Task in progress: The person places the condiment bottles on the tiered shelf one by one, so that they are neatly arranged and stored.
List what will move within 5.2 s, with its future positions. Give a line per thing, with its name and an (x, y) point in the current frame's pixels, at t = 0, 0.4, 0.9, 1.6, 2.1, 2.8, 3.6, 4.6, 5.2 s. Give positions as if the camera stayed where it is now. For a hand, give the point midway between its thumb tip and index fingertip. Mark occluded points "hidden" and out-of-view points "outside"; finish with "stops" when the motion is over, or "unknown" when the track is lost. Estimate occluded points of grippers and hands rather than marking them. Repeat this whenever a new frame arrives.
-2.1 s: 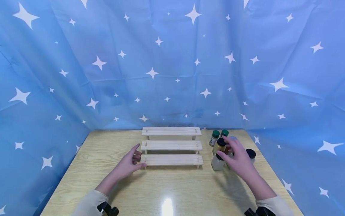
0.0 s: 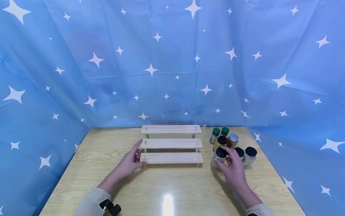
black-lidded jar of white powder: (219, 158) (214, 154) (202, 138) (172, 122) (157, 121) (154, 122) stops
right hand: (222, 154) (217, 150) (204, 134) (173, 118) (157, 117) (153, 119) (158, 117) (198, 133) (229, 145)

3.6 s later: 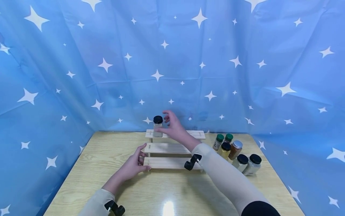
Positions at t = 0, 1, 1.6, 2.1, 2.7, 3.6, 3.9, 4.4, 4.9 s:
black-lidded jar of white crystals: (252, 165) (252, 165) (252, 165) (252, 165) (252, 165) (252, 165) (253, 163) (253, 164) (263, 153)
right hand: (163, 121) (202, 137) (233, 150) (241, 156) (243, 158) (256, 157) (255, 159) (256, 160) (268, 151)

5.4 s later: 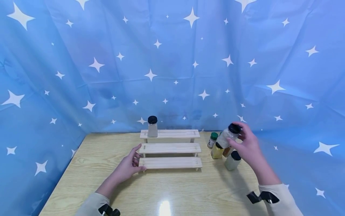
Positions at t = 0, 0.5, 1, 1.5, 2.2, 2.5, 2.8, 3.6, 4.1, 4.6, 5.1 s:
black-lidded jar of white crystals: (229, 136) (201, 127) (180, 126) (172, 125) stops
right hand: (234, 131) (204, 123) (182, 121) (173, 120) (170, 121) (171, 121) (177, 122) (228, 141) (238, 155) (238, 156) (237, 159)

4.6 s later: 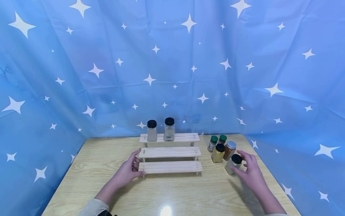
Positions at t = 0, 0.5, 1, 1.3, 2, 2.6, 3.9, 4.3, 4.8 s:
black-lidded jar of beige powder: (233, 164) (233, 164) (233, 165) (233, 161) (213, 142) (194, 131) (186, 131) stops
right hand: (238, 160) (237, 163) (238, 163) (238, 158) (218, 138) (198, 126) (189, 127) (202, 130) (222, 142)

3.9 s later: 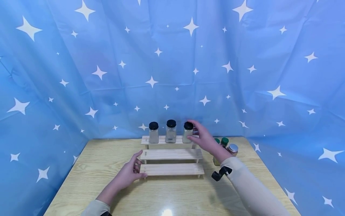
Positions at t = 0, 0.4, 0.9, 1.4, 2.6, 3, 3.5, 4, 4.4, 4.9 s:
black-lidded jar of yellow spice: (216, 161) (216, 161) (216, 161) (221, 156) (214, 147) (202, 148) (189, 148) (175, 148) (167, 148) (160, 148)
right hand: (191, 129) (204, 132) (224, 144) (224, 150) (216, 143) (203, 143) (190, 143) (176, 143) (167, 143) (160, 143)

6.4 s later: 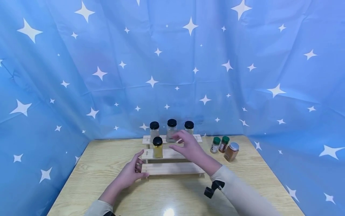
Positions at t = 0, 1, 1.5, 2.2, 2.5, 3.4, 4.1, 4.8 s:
silver-lidded jar of brown spice: (231, 152) (231, 152) (232, 151) (228, 149) (218, 147) (190, 148) (181, 147) (181, 148)
right hand: (175, 143) (236, 143) (236, 146) (232, 145) (222, 142) (193, 144) (183, 143) (186, 142)

